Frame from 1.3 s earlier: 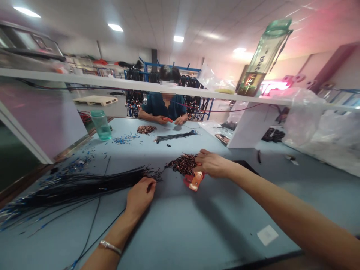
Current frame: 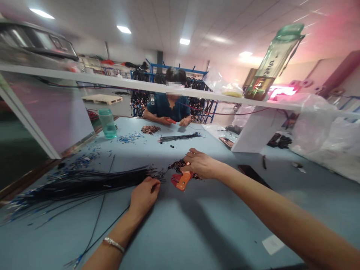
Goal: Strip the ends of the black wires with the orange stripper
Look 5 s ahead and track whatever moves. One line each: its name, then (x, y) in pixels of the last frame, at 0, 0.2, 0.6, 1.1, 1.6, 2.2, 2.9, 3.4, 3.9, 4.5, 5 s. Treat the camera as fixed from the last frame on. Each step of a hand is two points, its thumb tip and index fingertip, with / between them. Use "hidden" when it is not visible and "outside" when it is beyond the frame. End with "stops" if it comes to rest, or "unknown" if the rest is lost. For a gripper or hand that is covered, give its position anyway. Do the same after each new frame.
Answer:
orange and red wire stripper: (184, 179) (192, 171) (223, 186) (214, 177) (204, 188) (203, 193) (204, 196) stops
black wire with blue end: (124, 212) (124, 212) (124, 214) (124, 213) (148, 212) (145, 210) (148, 208) (148, 208) (149, 209) stops
left hand: (158, 184)/(161, 186) (158, 183)/(161, 183) (159, 185)/(162, 183) (158, 183)/(159, 182) (176, 179)/(178, 182) (177, 183)/(179, 186) (178, 184)/(182, 187) (181, 186)/(185, 187) (181, 187)/(184, 191) stops
right hand: (194, 170)/(185, 170) (199, 164)/(193, 165) (235, 182)/(224, 181) (214, 182)/(213, 178) (208, 203)/(195, 188) (215, 220)/(195, 200) (216, 224)/(196, 200) (215, 225)/(195, 202) stops

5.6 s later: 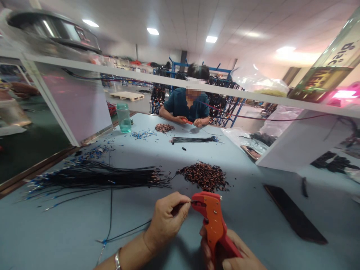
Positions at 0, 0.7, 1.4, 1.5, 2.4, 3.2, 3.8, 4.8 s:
orange and red wire stripper: (215, 225) (216, 227) (215, 226) (216, 226) (217, 220) (220, 219) (218, 220) (202, 225)
black wire with blue end: (148, 223) (148, 223) (148, 225) (148, 225) (145, 226) (146, 230) (148, 235) (147, 236)
left hand: (188, 203)/(192, 208) (188, 203)/(192, 208) (189, 202)/(193, 209) (189, 203)/(193, 209) (184, 196)/(185, 203) (189, 202)/(188, 211) (196, 208)/(192, 216) (209, 222)/(204, 224)
right hand: outside/(205, 237) outside/(210, 249) (216, 260)/(213, 252) (215, 258)/(213, 253) (226, 253)/(206, 227) (225, 253)/(207, 228) (215, 247)/(208, 229) (212, 244)/(203, 213)

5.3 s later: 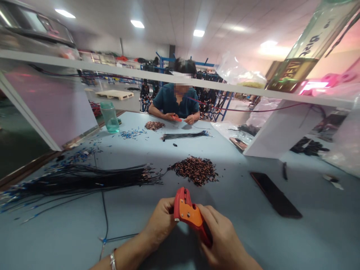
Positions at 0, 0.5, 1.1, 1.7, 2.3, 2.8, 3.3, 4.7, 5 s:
orange and red wire stripper: (193, 216) (194, 215) (207, 201) (212, 195) (208, 208) (204, 211) (203, 213) (206, 216) (205, 216)
black wire with blue end: (137, 234) (138, 235) (139, 230) (140, 224) (135, 227) (135, 226) (136, 227) stops
left hand: (198, 212)/(195, 217) (198, 216)/(196, 219) (185, 201)/(188, 207) (179, 197)/(183, 202) (180, 194)/(179, 202) (177, 193)/(179, 200) (180, 196)/(182, 202) stops
right hand: (203, 231)/(193, 208) (205, 227)/(195, 213) (203, 222)/(198, 206) (222, 204)/(205, 198) (211, 240)/(199, 216) (216, 236)/(197, 219) (215, 244)/(196, 223) (211, 249)/(199, 233) (209, 248)/(201, 234)

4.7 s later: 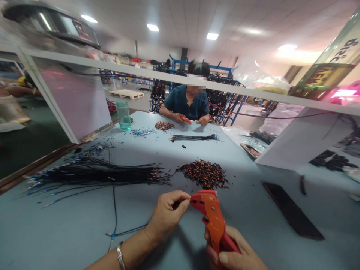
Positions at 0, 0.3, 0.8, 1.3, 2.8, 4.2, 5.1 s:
orange and red wire stripper: (216, 222) (216, 222) (216, 221) (215, 217) (202, 223) (201, 217) (229, 205)
left hand: (191, 201)/(194, 207) (190, 200)/(193, 206) (191, 200)/(195, 207) (191, 199)/(193, 206) (205, 214)/(199, 219) (204, 219)/(201, 220) (187, 196)/(188, 202)
right hand: (222, 258)/(208, 239) (219, 257)/(209, 241) (217, 249)/(210, 241) (218, 243)/(211, 234) (213, 235)/(207, 211) (211, 229)/(203, 214) (227, 219)/(218, 205)

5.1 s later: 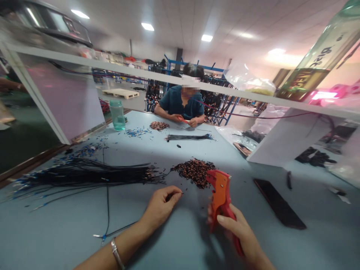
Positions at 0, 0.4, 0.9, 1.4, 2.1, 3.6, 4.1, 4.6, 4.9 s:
orange and red wire stripper: (221, 200) (224, 201) (221, 207) (207, 211) (206, 214) hidden hidden hidden (208, 212)
left hand: (181, 194)/(182, 200) (180, 197)/(182, 202) (176, 196)/(180, 197) (180, 193)/(181, 199) (182, 195)/(184, 201) (184, 199)/(188, 204) stops
right hand: (219, 214)/(210, 201) (228, 220)/(215, 205) (229, 226)/(211, 209) (217, 232)/(199, 218) (216, 240)/(198, 223) unknown

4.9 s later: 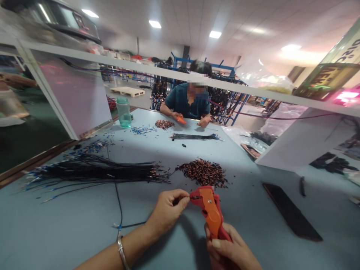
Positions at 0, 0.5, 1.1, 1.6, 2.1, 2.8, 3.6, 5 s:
orange and red wire stripper: (214, 215) (226, 209) (224, 212) (205, 224) (200, 222) (202, 219) (202, 213) (215, 215)
left hand: (190, 198)/(192, 204) (186, 194)/(187, 200) (188, 197)/(185, 204) (197, 206)/(195, 212) (205, 216)/(197, 220) (206, 219)/(205, 223) (200, 207)/(197, 215) (187, 196)/(188, 201)
right hand: (213, 240)/(208, 235) (226, 230)/(215, 223) (227, 243)/(210, 221) (210, 241)/(205, 220) (206, 237)/(203, 215) (211, 237)/(203, 216) (209, 231)/(203, 223) (226, 240)/(205, 223)

